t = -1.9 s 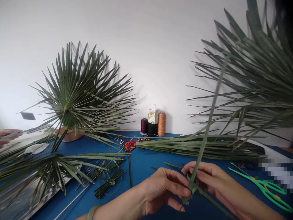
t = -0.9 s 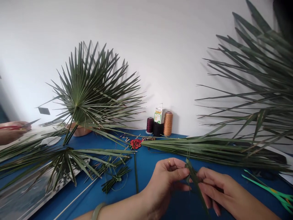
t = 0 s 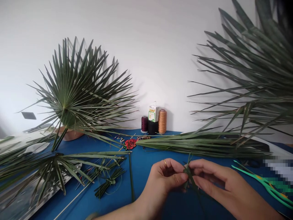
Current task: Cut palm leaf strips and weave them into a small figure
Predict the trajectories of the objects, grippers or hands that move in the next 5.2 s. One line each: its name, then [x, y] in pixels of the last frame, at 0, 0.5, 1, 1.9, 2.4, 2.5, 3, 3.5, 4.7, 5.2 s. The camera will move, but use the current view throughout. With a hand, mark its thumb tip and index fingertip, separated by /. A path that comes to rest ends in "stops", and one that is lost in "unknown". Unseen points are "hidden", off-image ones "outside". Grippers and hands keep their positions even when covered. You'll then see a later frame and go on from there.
woven green palm leaf figure: [188, 173] [190, 176] [186, 174] [185, 173] [185, 172] [185, 172] [185, 173] [197, 186] [207, 190] [205, 188]
left hand: [193, 176]/[184, 174] [198, 181]/[190, 173] [193, 175]/[185, 174] [194, 175]/[185, 173] [193, 175]/[185, 175] [193, 175]/[185, 174] [197, 180]/[183, 173] [209, 199]/[195, 190] [210, 196]/[203, 193] [206, 193]/[201, 191]
right hand: [190, 176]/[182, 169] [190, 174]/[196, 186] [189, 178]/[189, 186] [189, 176]/[196, 189] [189, 179]/[195, 190] [189, 179]/[195, 190] [194, 185]/[184, 180] [210, 147]/[204, 144] [211, 181]/[212, 186] [206, 178]/[205, 178]

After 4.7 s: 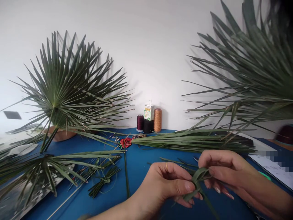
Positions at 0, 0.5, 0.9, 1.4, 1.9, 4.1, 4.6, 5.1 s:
woven green palm leaf figure: [198, 181] [195, 179] [188, 169] [184, 168] [194, 184] [185, 182] [186, 182] [187, 182]
left hand: [199, 186]/[194, 184] [197, 184]/[192, 182] [192, 176]/[185, 165] [189, 174]/[179, 170] [191, 192]/[190, 185] [179, 182]/[185, 179] [178, 185]/[186, 183] [181, 183]/[186, 179]
right hand: [201, 172]/[202, 177] [197, 170]/[196, 170] [193, 158]/[191, 164] [197, 159]/[193, 152] [210, 184]/[206, 179] unknown

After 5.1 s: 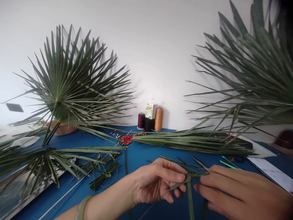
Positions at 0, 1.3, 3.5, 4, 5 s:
woven green palm leaf figure: [189, 178] [186, 174] [184, 169] [182, 163] [189, 175]
left hand: [183, 179]/[187, 176] [183, 179]/[183, 178] [180, 175]/[180, 175] [177, 166]/[178, 166] [194, 181]/[189, 170]
right hand: [211, 196]/[197, 190] [210, 175]/[196, 178] unknown

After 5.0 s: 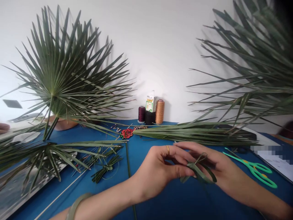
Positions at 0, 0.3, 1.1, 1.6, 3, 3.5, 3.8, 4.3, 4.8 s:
woven green palm leaf figure: [194, 169] [199, 173] [202, 182] [183, 156] [192, 166] [193, 168] [190, 163] [193, 163] [189, 158]
left hand: [201, 175]/[195, 163] [210, 185]/[204, 167] [222, 194]/[206, 178] [198, 162]/[183, 154] [195, 165]/[189, 165] [197, 172]/[191, 169] [190, 157]/[185, 159] [198, 168]/[189, 165] [194, 162]/[184, 157]
right hand: [189, 162]/[178, 145] [192, 165]/[182, 152] [186, 161]/[175, 155] [189, 163]/[182, 151] [192, 165]/[194, 172] [192, 163]/[191, 171] [188, 158]/[188, 167] [192, 162]/[190, 167] [199, 162]/[195, 155]

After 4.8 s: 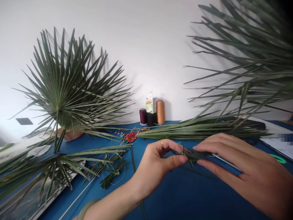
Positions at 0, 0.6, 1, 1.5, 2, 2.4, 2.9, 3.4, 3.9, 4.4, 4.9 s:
woven green palm leaf figure: [190, 156] [184, 154] [201, 158] [199, 161] [190, 160] [195, 165] [196, 169] [194, 165] [176, 144] [172, 140] [187, 153]
left hand: [193, 160]/[183, 156] [187, 155]/[180, 151] [198, 174]/[203, 174] [194, 167]/[197, 164] [196, 164]/[187, 153] [198, 169]/[194, 163] [201, 175]/[197, 167] [199, 168]/[192, 152] [176, 144]/[172, 134] [170, 139]/[164, 131] [193, 161]/[184, 147]
right hand: [200, 160]/[196, 153] [199, 152]/[193, 146] [199, 137]/[199, 127] [217, 159]/[195, 144] [206, 169]/[195, 155] [206, 150]/[198, 147] [196, 153]/[189, 154] [192, 156]/[187, 142] [187, 164]/[183, 162] [196, 173]/[196, 174] [189, 156]/[184, 154]

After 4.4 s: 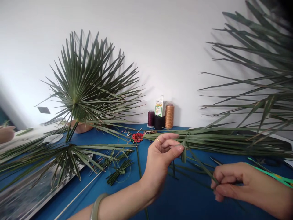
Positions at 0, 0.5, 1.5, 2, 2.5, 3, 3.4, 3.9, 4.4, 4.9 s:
woven green palm leaf figure: [185, 147] [203, 164] [207, 174] [209, 174] [209, 177] [207, 176] [207, 173] [208, 172] [211, 178] [218, 170]
left hand: [185, 146]/[178, 137] [211, 173]/[199, 156] [216, 177]/[203, 175] [222, 185]/[204, 178] [224, 192]/[203, 170] [224, 189]/[205, 173] [220, 185]/[206, 171] [225, 184]/[206, 171] [217, 189]/[208, 173] [211, 174]/[214, 178]
right hand: [210, 186]/[209, 188] [204, 167]/[198, 164] [211, 169]/[206, 170] [212, 168]/[202, 167] [209, 176]/[209, 182] [205, 168]/[208, 178] [206, 167]/[206, 175] [210, 168]/[198, 165] [208, 174]/[208, 179] [219, 163]/[217, 168]

